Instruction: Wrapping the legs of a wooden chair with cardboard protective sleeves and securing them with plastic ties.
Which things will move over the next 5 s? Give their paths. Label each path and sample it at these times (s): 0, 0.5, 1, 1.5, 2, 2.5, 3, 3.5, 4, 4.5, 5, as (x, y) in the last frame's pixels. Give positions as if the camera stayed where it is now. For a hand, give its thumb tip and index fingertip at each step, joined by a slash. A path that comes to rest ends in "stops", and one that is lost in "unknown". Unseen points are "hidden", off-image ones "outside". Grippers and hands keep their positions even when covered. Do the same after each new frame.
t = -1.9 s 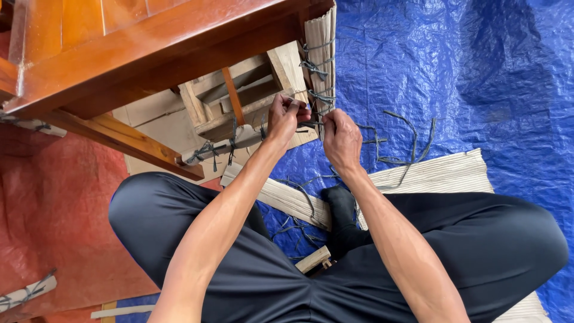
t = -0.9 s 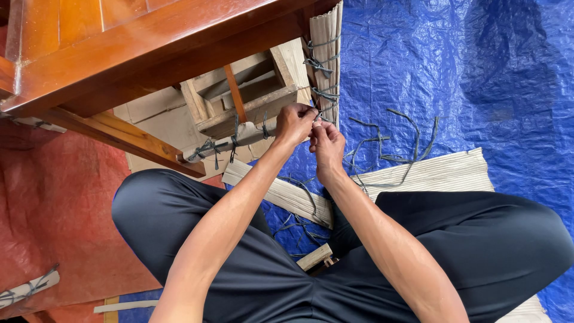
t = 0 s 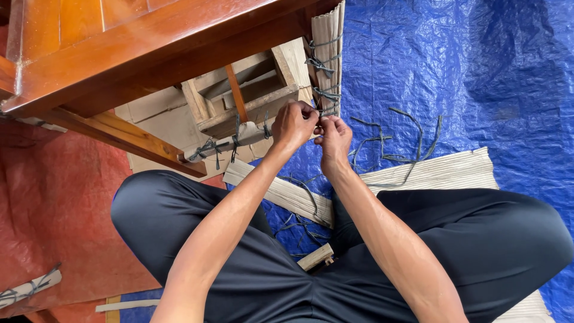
dark grey plastic tie: (431, 149) (431, 149) (431, 149) (431, 149) (431, 149) (431, 149) (431, 149) (426, 153) (420, 145) (385, 133) (348, 112)
left hand: (313, 115)/(314, 116) (315, 114)/(316, 112) (318, 116)/(316, 114) (310, 109)/(307, 108) (302, 111)/(301, 108) (268, 134)/(269, 132) (281, 153)/(282, 152) (283, 155)/(284, 154) (282, 157)/(283, 156) (285, 159)/(286, 158) (298, 151)/(295, 141)
right hand: (323, 117)/(321, 119) (326, 111)/(320, 120) (326, 112)/(322, 122) (329, 115)/(323, 121) (383, 140)/(380, 142) (395, 161)/(393, 162) (359, 163)/(358, 159) (383, 174)/(393, 177) (375, 160)/(376, 157) (362, 144)/(358, 148) (332, 117)/(328, 116)

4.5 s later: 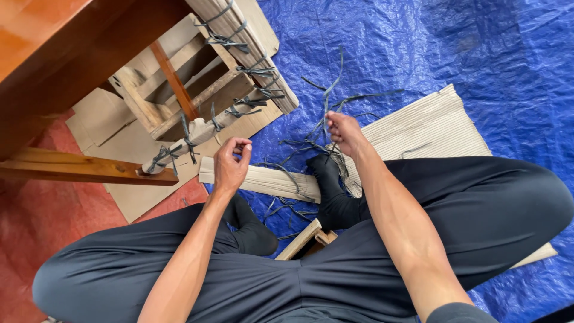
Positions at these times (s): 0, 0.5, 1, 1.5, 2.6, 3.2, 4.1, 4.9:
dark grey plastic tie: (327, 97) (284, 84) (279, 88) (266, 109) (231, 145) (232, 145) (236, 131) (264, 120)
left hand: (249, 146)/(250, 144) (268, 132)/(263, 123) (272, 118)/(272, 111) (265, 123)/(265, 127) (276, 142)/(278, 142) (259, 131)/(270, 120) (271, 126)/(271, 129) (262, 116)/(258, 116)
right hand: (330, 110)/(327, 115) (291, 88)/(287, 88) (285, 95)/(284, 97) (300, 101)/(300, 105) (275, 124)/(269, 122) (279, 127)/(268, 126) (269, 124)/(271, 127) (294, 112)/(296, 115)

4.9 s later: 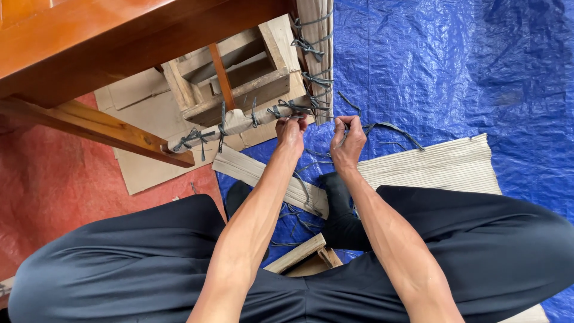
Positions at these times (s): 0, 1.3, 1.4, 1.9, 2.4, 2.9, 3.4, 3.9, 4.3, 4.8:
left hand: (296, 116)/(292, 114) (299, 115)/(304, 116) (304, 118)/(307, 120) (310, 118)/(311, 125) (311, 116)/(312, 120) (313, 121)/(311, 121) (311, 123)/(308, 120) (312, 124)/(311, 121) (304, 120)/(303, 120) (303, 121)/(301, 121)
right hand: (338, 119)/(338, 122) (325, 116)/(323, 123) (325, 117)/(324, 124) (318, 122)/(313, 127) (313, 125)/(309, 131) (319, 123)/(315, 125) (319, 118)/(314, 126) (320, 120)/(316, 126) (325, 119)/(319, 124) (346, 128)/(345, 127)

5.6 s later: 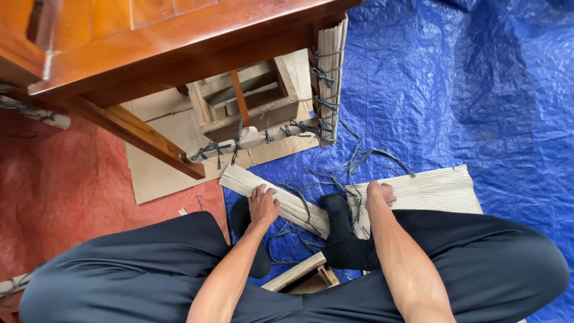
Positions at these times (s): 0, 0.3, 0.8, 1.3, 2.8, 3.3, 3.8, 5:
folded corrugated cardboard sleeve: (275, 200) (275, 200) (275, 200) (270, 201) (230, 205) (160, 211) (48, 156) (51, 138)
dark grey plastic tie: (301, 199) (301, 199) (301, 199) (301, 199) (256, 211) (254, 174) (244, 183) (245, 182)
left hand: (276, 201)/(276, 193) (274, 201)/(273, 194) (277, 202)/(275, 194) (277, 205)/(276, 198) (248, 183)/(231, 194) (232, 184)/(219, 186) (149, 120)/(103, 118) (104, 96)/(88, 79)
right hand: (374, 182)/(382, 185) (368, 182)/(379, 169) (368, 194)/(368, 194) (343, 191)/(343, 187) (273, 201)/(271, 198) (284, 178)/(286, 181) (282, 182)/(283, 186) (286, 183)/(286, 188)

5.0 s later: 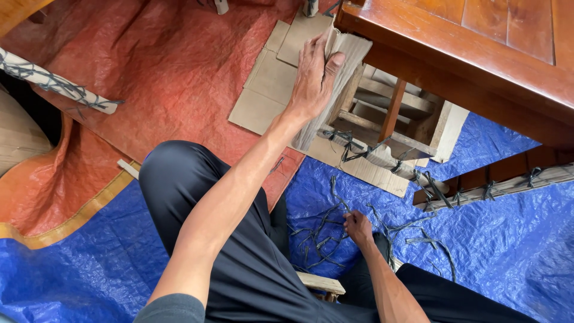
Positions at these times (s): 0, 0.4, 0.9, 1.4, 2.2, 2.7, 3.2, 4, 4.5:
folded corrugated cardboard sleeve: (330, 90) (329, 87) (324, 80) (327, 83) (322, 85) (329, 80) (330, 82) (331, 83) (314, 102)
left hand: (341, 58)/(333, 29) (343, 37)/(335, 1) (360, 50)/(333, 2) (363, 52)/(337, 3) (360, 50)/(334, 2) (358, 49)/(328, 18) (357, 47)/(335, 15) (361, 50)/(336, 16) (318, 66)/(304, 62)

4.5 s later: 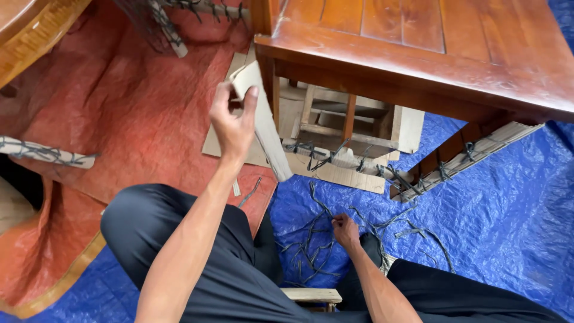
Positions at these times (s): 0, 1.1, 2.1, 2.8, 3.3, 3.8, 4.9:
folded corrugated cardboard sleeve: (262, 121) (300, 210) (300, 221) (313, 203) (284, 176) (287, 164) (268, 95)
dark grey plastic tie: hidden hidden (409, 228) (365, 219) hidden hidden hidden
dark grey plastic tie: hidden hidden hidden hidden (348, 234) (335, 234) (295, 72)
left hand: (257, 89)/(246, 88) (283, 182)/(272, 184) (283, 191)/(270, 190) (313, 182)/(293, 173) (286, 164)/(269, 152) (290, 155)/(278, 148) (283, 69)/(259, 70)
right hand: (332, 221)/(334, 220) (322, 229)/(324, 226) (419, 235)/(425, 233) (374, 215)/(372, 211) (412, 239)/(422, 240) (334, 248)/(338, 248) (300, 78)/(310, 89)

